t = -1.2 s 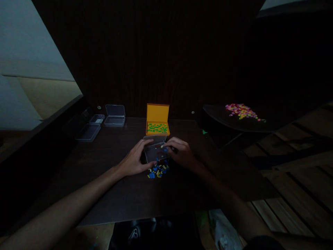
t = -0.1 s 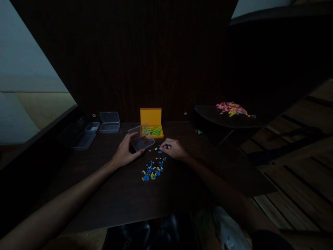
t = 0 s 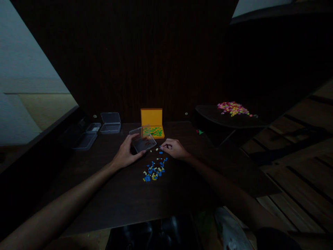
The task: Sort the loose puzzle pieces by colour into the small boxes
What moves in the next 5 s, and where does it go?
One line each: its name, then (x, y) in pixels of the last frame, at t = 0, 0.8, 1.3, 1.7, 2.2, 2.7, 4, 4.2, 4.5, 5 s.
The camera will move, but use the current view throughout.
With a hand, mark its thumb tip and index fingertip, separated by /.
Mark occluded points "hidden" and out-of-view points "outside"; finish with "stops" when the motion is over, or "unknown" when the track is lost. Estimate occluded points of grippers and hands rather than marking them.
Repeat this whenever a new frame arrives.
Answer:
clear plastic hinged box: (143, 140) (141, 140) (142, 141) (142, 140) (140, 141) (141, 142) (142, 143) (142, 143) (143, 143) (148, 146)
left hand: (144, 151)/(139, 135) (142, 150)/(137, 134) (143, 151)/(137, 134) (142, 151)/(137, 135) (141, 152)/(136, 136) (141, 153)/(137, 136) (141, 153)/(138, 137) (142, 153)/(138, 137) (143, 153)/(138, 137) (149, 157)/(144, 140)

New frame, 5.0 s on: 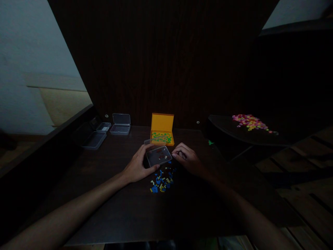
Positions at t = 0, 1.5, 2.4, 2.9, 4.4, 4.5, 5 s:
clear plastic hinged box: (158, 153) (157, 153) (159, 155) (162, 158) stops
left hand: (158, 165)/(154, 146) (158, 164)/(152, 145) (159, 166)/(157, 162) (162, 172)/(161, 164) (162, 172)/(163, 161) stops
right hand: (174, 154)/(173, 156) (179, 160)/(175, 158) (173, 158)/(171, 158) (171, 159)/(169, 160) (165, 178)/(161, 165) (165, 177)/(162, 165) (166, 175)/(164, 166)

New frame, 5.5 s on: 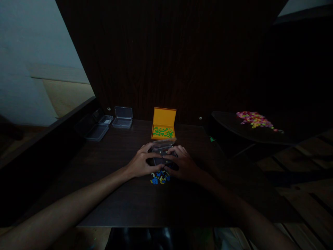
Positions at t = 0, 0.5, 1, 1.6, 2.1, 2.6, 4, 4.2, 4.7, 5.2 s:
clear plastic hinged box: (162, 153) (163, 153) (162, 153) (162, 153) (162, 153) (162, 153) (155, 146) stops
left hand: (163, 165)/(164, 158) (163, 166)/(165, 158) (163, 165)/(166, 158) (163, 166)/(162, 160) (163, 165)/(162, 160) (163, 165)/(163, 158) (154, 156)/(153, 151) stops
right hand: (165, 167)/(163, 158) (165, 166)/(163, 157) (165, 166)/(162, 158) (165, 167)/(163, 162) (166, 166)/(163, 161) (167, 165)/(164, 160) (178, 163)/(176, 160) (176, 160)/(175, 162) (176, 163)/(174, 163) (179, 162)/(177, 162)

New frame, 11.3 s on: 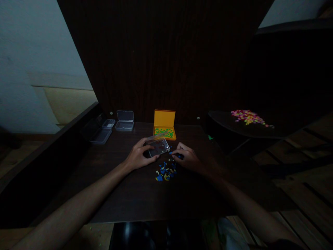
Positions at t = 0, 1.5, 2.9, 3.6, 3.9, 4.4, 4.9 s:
right hand: (173, 156)/(171, 156) (179, 154)/(175, 154) (179, 155)/(176, 153) (180, 155)/(178, 155) (180, 155)/(179, 156) (182, 158)/(181, 157) (181, 159)/(179, 159)

